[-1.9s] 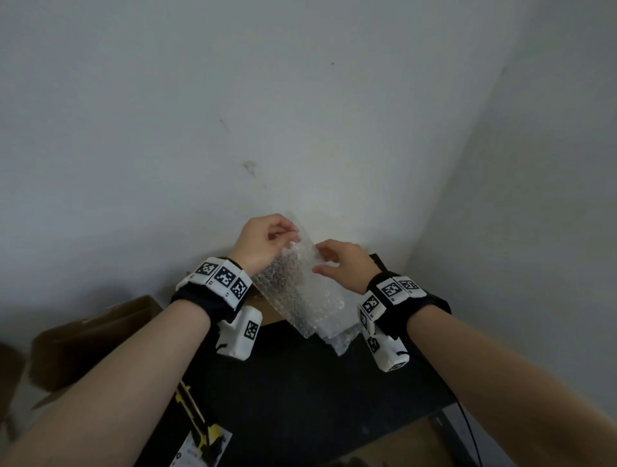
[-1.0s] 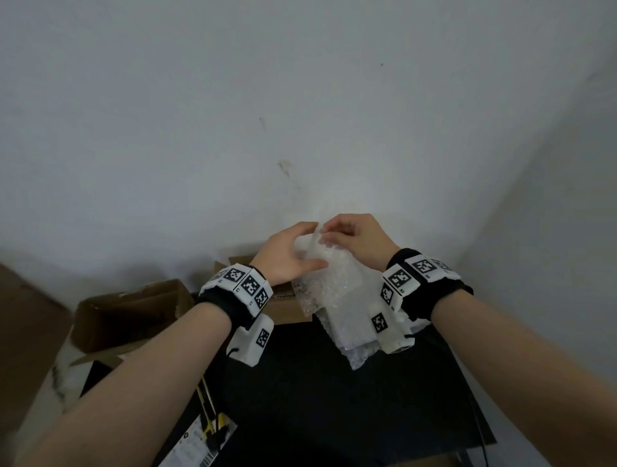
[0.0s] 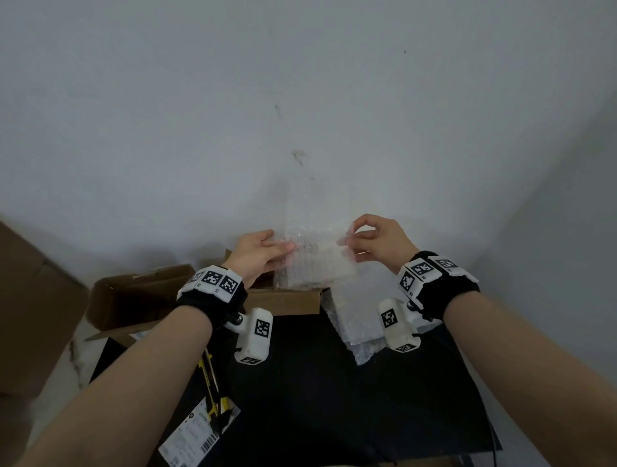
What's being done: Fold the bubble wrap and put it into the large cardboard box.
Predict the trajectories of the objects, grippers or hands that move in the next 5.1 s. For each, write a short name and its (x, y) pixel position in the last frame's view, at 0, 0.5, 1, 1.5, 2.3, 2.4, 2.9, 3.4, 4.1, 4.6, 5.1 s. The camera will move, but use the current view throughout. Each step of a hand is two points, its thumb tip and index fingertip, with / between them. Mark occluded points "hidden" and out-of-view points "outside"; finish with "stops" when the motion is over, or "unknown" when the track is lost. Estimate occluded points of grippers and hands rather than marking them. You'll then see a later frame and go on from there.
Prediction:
clear bubble wrap sheet: (316, 241) (304, 273) (288, 281) (277, 267) (286, 266) (282, 269) (264, 283) (260, 284) (265, 281) (260, 278) (258, 278)
left hand: (291, 246)/(272, 234) (262, 253)/(278, 254) (274, 263)/(274, 255) (253, 260)/(251, 257) (240, 293)/(244, 294) (240, 293)/(241, 294) (243, 308)/(230, 302) (243, 311)/(231, 302) (252, 320)/(238, 300) (245, 293)/(241, 278) (313, 277)/(311, 271)
right hand: (347, 244)/(350, 237) (335, 244)/(329, 246) (302, 253)/(302, 241) (292, 265)/(290, 252) (297, 253)/(291, 256) (285, 247)/(282, 254) (268, 273)/(260, 265) (262, 281)/(260, 266) (255, 300)/(256, 299) (261, 289)/(266, 281) (328, 274)/(332, 269)

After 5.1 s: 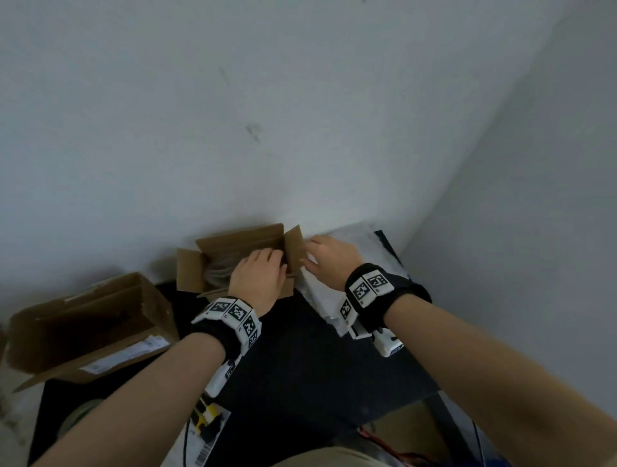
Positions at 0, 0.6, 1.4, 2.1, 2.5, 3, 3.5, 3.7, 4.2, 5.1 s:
clear bubble wrap sheet: (359, 252) (359, 252) (364, 251) (340, 238) (329, 224) (311, 222) (290, 243) (273, 250) (259, 236) (264, 259)
left hand: (286, 262)/(282, 256) (354, 287)/(346, 279) (352, 259)/(347, 260) (318, 218)/(349, 215) (312, 211)/(285, 170) (302, 225)/(302, 225) (255, 235)/(262, 216) (238, 239)/(251, 231) (236, 242)/(245, 228) (244, 306)/(252, 291)
right hand: (302, 256)/(303, 250) (362, 289)/(359, 271) (372, 247)/(369, 237) (340, 250)/(352, 210) (338, 219)/(340, 215) (335, 220)/(331, 213) (311, 229)/(313, 220) (299, 220)/(298, 220) (258, 222)/(284, 211) (284, 253)/(273, 244)

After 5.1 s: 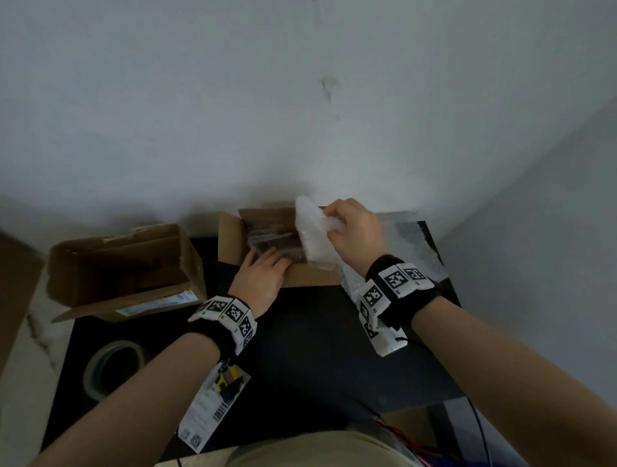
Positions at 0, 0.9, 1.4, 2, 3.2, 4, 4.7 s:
clear bubble wrap sheet: (407, 248) (407, 248) (407, 248) (407, 248) (407, 248) (407, 248) (481, 229)
left hand: (279, 276)/(288, 262) (280, 276)/(290, 254) (278, 272)/(291, 252) (283, 263)/(274, 265) (310, 238)/(307, 233) (385, 289)/(389, 278) (392, 291)/(387, 279)
right hand: (334, 230)/(324, 218) (316, 244)/(314, 237) (306, 264)/(310, 239) (297, 253)/(310, 238) (342, 242)/(345, 228) (409, 289)/(407, 272) (414, 301)/(413, 289)

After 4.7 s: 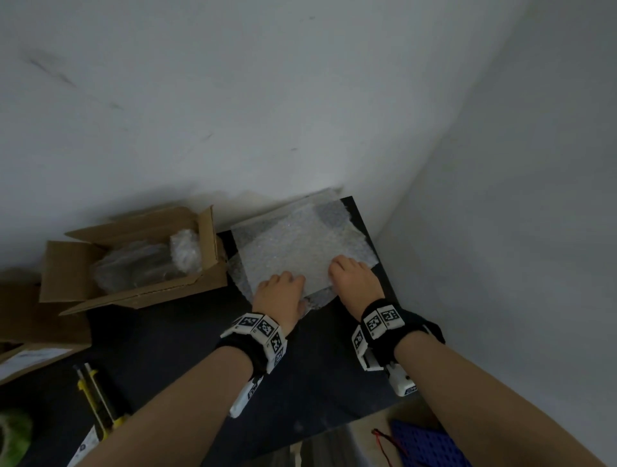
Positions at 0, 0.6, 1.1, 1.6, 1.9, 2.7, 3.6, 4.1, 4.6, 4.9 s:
clear bubble wrap sheet: (297, 246) (308, 240) (249, 220) (197, 206) (173, 239) (124, 273) (123, 228) (95, 255) (147, 256) (154, 256)
left hand: (305, 295)/(303, 279) (282, 252)/(283, 243) (223, 206)/(249, 200) (167, 192)/(99, 102) (134, 238)/(148, 230) (50, 272)/(40, 283) (79, 274)/(65, 257) (117, 315)/(88, 283) (113, 315)/(84, 285) (116, 314)/(109, 284)
right hand: (339, 298)/(335, 285) (346, 264)/(343, 230) (257, 241)/(275, 183) (214, 207)/(221, 197) (191, 224)/(188, 210) (161, 243)/(145, 233) (129, 213)/(131, 197) (122, 282)/(106, 270) (113, 293)/(117, 268) (113, 293)/(128, 274)

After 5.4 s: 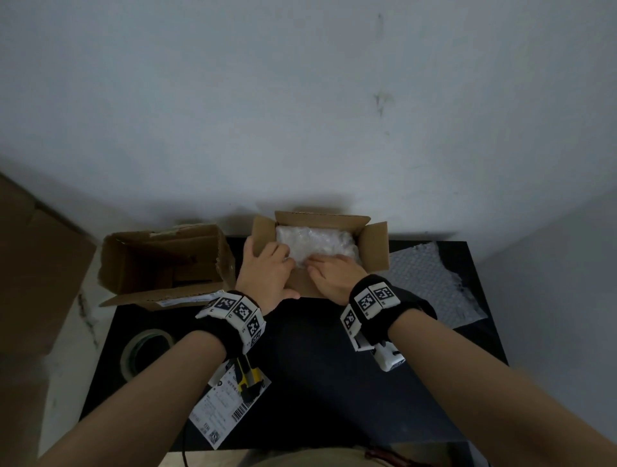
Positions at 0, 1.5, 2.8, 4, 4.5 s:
ragged-edged bubble wrap sheet: (429, 283) (429, 283) (430, 288) (476, 293) (438, 223)
left hand: (300, 290)/(294, 262) (318, 270)/(301, 249) (402, 304)/(405, 289) (443, 263)/(445, 258) (386, 184)/(404, 178)
right hand: (310, 267)/(304, 268) (328, 262)/(329, 242) (443, 305)/(439, 284) (493, 274)/(483, 268) (460, 224)/(467, 201)

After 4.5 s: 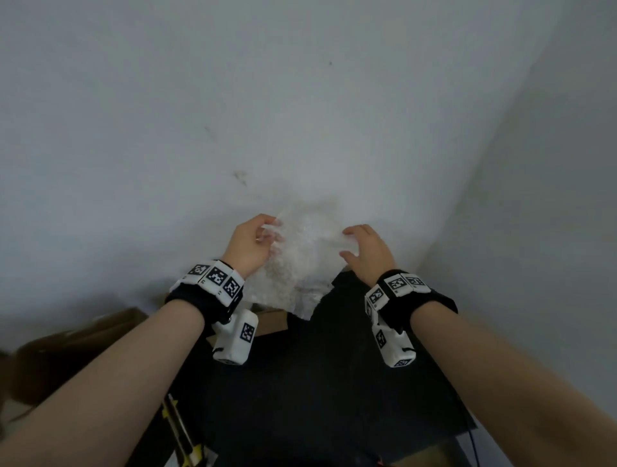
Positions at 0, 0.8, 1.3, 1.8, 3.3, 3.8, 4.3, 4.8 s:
ragged-edged bubble wrap sheet: (301, 255) (231, 250) (204, 278) (214, 287) (237, 301) (239, 305) (241, 301) (237, 303)
left hand: (268, 235)/(281, 227) (183, 247)/(177, 222) (158, 272)/(157, 252) (172, 276)/(163, 261) (198, 314)/(198, 300) (208, 317)/(214, 296) (208, 306)/(216, 298) (228, 329)/(233, 324)
right hand: (342, 250)/(344, 231) (288, 243)/(299, 235) (251, 267)/(252, 259) (262, 244)/(268, 245) (281, 288)/(279, 279) (266, 306)/(269, 282) (271, 293)/(266, 284) (271, 315)/(266, 318)

